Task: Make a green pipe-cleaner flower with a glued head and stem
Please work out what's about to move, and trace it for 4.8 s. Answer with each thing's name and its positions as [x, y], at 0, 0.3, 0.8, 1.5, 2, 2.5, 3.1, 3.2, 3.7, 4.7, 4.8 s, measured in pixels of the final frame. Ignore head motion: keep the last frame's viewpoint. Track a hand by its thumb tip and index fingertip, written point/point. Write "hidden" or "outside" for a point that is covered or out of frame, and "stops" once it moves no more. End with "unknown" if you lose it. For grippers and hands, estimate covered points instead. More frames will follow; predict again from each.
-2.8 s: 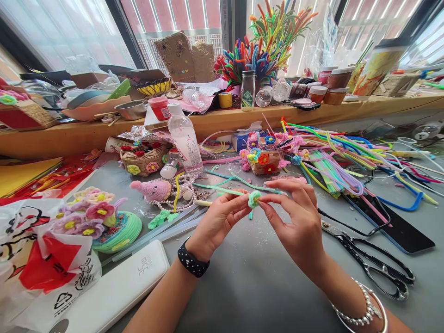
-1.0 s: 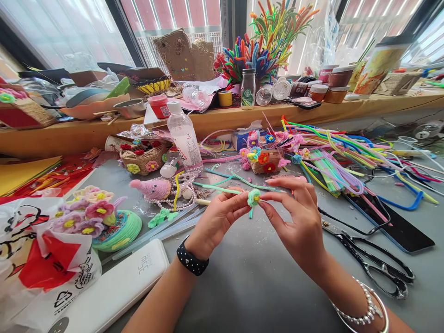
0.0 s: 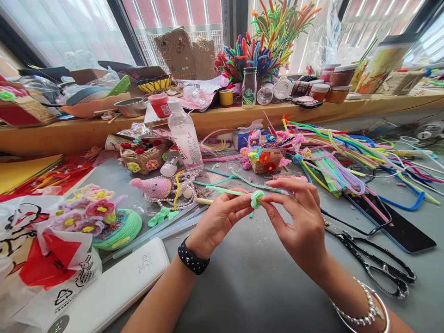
green pipe-cleaner flower with stem: [257, 199] [256, 199] [257, 199] [255, 199] [254, 197] [255, 198] [255, 199] [255, 199] [254, 196] [227, 180] [226, 180]
left hand: [250, 197]/[251, 195] [251, 197]/[251, 196] [250, 198]/[251, 196] [250, 196]/[248, 195] [249, 195]/[248, 194] [249, 196]/[250, 194] [250, 196]/[250, 195] [250, 196]/[250, 195] [249, 195]/[249, 194] [219, 179]/[222, 183] [219, 178]/[222, 183]
right hand: [268, 201]/[262, 199] [268, 202]/[262, 200] [268, 202]/[263, 200] [267, 202]/[264, 198] [266, 202]/[263, 199] [267, 202]/[262, 199] [267, 203]/[262, 200] [267, 201]/[262, 199] [268, 201]/[262, 197] [285, 182]/[282, 180] [290, 179]/[287, 178]

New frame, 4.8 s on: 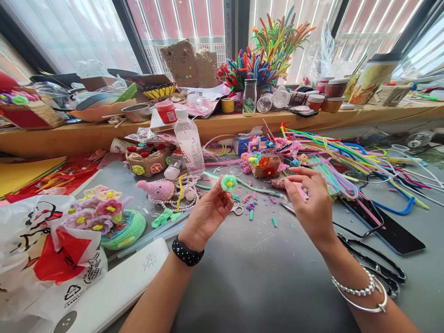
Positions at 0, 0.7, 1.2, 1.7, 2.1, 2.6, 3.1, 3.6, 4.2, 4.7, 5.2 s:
green pipe-cleaner flower with stem: [229, 183] [218, 173] [188, 166] [197, 170] [206, 171] [212, 172] [215, 172] [221, 175] stops
cream-yellow lighter: [208, 202] [208, 202] [208, 202] [214, 197] [234, 187] [242, 184] [239, 184] [245, 190] [232, 184] [236, 186] [237, 185]
left hand: [222, 181]/[225, 186] [211, 175]/[210, 169] [181, 170]/[180, 163] [189, 172]/[188, 168] [198, 172]/[196, 169] [204, 175]/[201, 172] [209, 177]/[205, 173] [214, 178]/[211, 174] [213, 177]/[209, 173] [215, 178]/[210, 176] [216, 178]/[211, 177]
right hand: [287, 183]/[285, 181] [291, 181]/[288, 181] [238, 207]/[237, 208] [223, 201]/[224, 202] [236, 193]/[237, 192] [237, 187]/[239, 185] [233, 188]/[233, 184] [247, 174]/[247, 200] [235, 172]/[237, 198] [239, 171]/[240, 197] [240, 172]/[242, 197]

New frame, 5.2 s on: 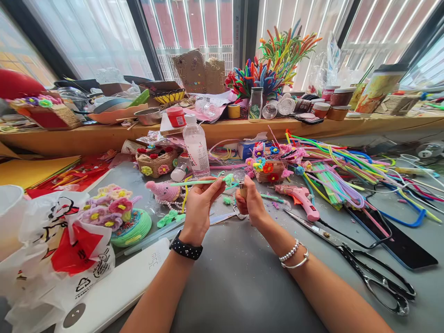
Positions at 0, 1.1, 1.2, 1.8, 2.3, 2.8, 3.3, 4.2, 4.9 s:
green pipe-cleaner flower with stem: [228, 179] [225, 177] [225, 177] [228, 179] [228, 179] [229, 179] [228, 179] [222, 174] [221, 174]
cream-yellow lighter: [242, 189] [243, 189] [243, 189] [240, 191] [239, 191] [240, 191] [252, 189] [250, 183] [227, 205]
left hand: [222, 182]/[217, 180] [218, 180]/[213, 178] [218, 181]/[214, 179] [222, 182]/[217, 180] [222, 182]/[218, 180] [222, 182]/[217, 180] [220, 181]/[217, 178] [213, 178]/[213, 178] [212, 177]/[212, 180]
right hand: [245, 176]/[245, 201] [245, 177]/[247, 200] [245, 177]/[247, 201] [243, 179]/[245, 202] [243, 180]/[245, 203] [242, 180]/[244, 204] [262, 174]/[251, 200] [244, 186]/[246, 183] [229, 204]/[233, 197]

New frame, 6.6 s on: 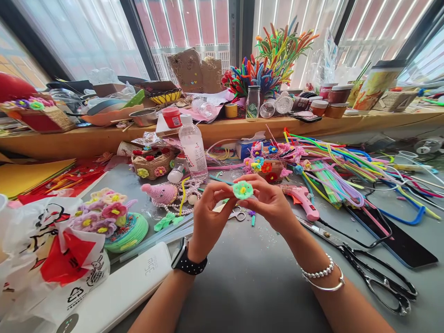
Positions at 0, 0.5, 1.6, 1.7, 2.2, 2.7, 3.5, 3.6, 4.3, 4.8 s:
green pipe-cleaner flower with stem: [242, 190] [252, 182] [239, 174] [241, 175] [227, 174] [234, 185] [231, 181] [234, 185] [244, 185] [240, 186]
left hand: [240, 202]/[230, 193] [247, 205]/[245, 197] [241, 195]/[243, 195] [240, 195]/[242, 196] [227, 193]/[227, 198] [225, 201]/[228, 204] [220, 197]/[223, 200] [223, 199]/[225, 203] [232, 199]/[234, 202] [230, 198]/[231, 201]
right hand: [241, 202]/[237, 191] [248, 192]/[246, 191] [242, 190]/[242, 192] [245, 187]/[245, 190] [258, 197]/[251, 195] [255, 208]/[240, 208] [273, 220]/[270, 218] [277, 226]/[274, 220] [258, 219]/[249, 223] [262, 202]/[256, 202]

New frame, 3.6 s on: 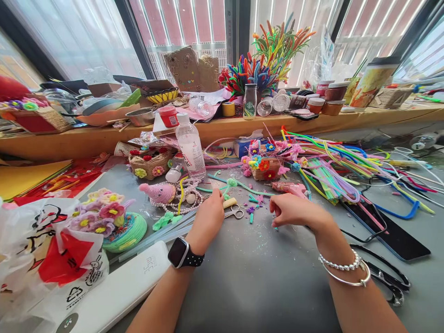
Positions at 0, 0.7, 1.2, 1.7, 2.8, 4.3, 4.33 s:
green pipe-cleaner flower with stem: [232, 183] [242, 183] [238, 184] [239, 179] [231, 180] [246, 189] [245, 187]
short teal pipe-cleaner offcut: [275, 228] hidden hidden hidden [257, 218] stops
left hand: [221, 198]/[224, 201] [230, 197]/[232, 201] [228, 196]/[229, 199] [231, 194]/[232, 199] [221, 193]/[223, 197] [231, 200]/[234, 204] [231, 199]/[234, 204]
right hand: [275, 223]/[272, 217] [256, 217]/[248, 221] [260, 200]/[254, 200] [254, 204]/[236, 199] [255, 200]/[247, 202] [268, 203]/[258, 205] [267, 202]/[257, 204]

